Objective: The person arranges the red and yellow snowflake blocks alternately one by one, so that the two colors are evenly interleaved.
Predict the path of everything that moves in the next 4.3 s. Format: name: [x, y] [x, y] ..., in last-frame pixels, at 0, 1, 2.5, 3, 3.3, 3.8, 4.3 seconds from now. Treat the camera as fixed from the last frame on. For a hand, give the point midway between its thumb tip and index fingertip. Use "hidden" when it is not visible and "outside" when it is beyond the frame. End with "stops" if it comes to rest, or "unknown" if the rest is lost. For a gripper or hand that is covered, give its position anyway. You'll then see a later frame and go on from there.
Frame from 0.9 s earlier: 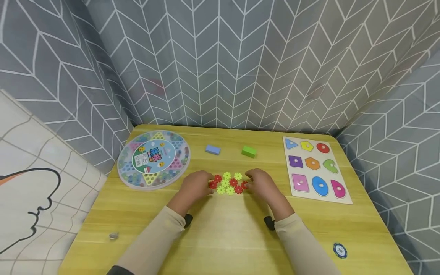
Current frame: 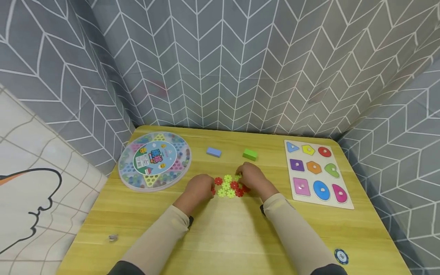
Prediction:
red snowflake block: [213, 192] [210, 194] [185, 226] stops
yellow snowflake block: [238, 179] [237, 180] [199, 223] stops
red snowflake block: [245, 189] [245, 189] hidden [248, 191] [251, 193] [213, 227] [211, 226]
left hand: [209, 196] [209, 199] [184, 230] stops
right hand: [236, 179] [235, 181] [231, 191] [247, 193] [250, 194] [214, 227] [226, 188]

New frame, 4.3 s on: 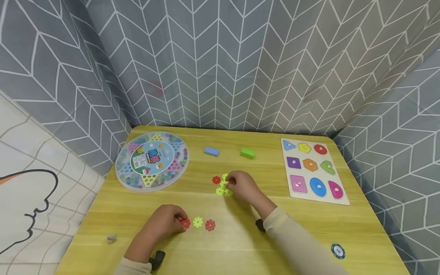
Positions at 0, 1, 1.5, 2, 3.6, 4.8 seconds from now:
yellow snowflake block: [225, 177] [238, 175] [222, 223] stops
red snowflake block: [232, 184] [232, 184] [232, 184] [232, 183] [232, 226] [232, 226]
right hand: [224, 186] [236, 177] [221, 222] [231, 182] unknown

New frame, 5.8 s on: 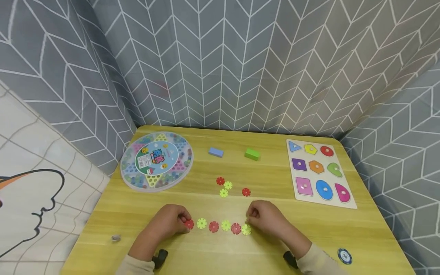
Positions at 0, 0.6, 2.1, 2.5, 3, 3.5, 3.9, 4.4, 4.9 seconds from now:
red snowflake block: [246, 192] [247, 193] [255, 228] stops
yellow snowflake block: [228, 185] [228, 185] [228, 185] [228, 185] [242, 180] [266, 228] stops
right hand: [246, 217] [246, 195] [242, 197] [226, 186] [238, 184] [265, 227] [266, 232] [247, 196] [218, 183]

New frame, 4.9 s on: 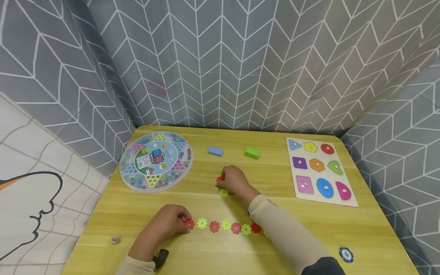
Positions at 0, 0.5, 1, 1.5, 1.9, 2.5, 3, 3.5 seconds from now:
red snowflake block: [220, 180] [225, 171] [277, 208] [281, 232] stops
yellow snowflake block: [223, 192] [223, 192] [223, 192] [223, 192] [223, 192] hidden hidden [227, 183]
right hand: [218, 183] [226, 172] [276, 206] [280, 230] [244, 195] [215, 192] [217, 190] [224, 186]

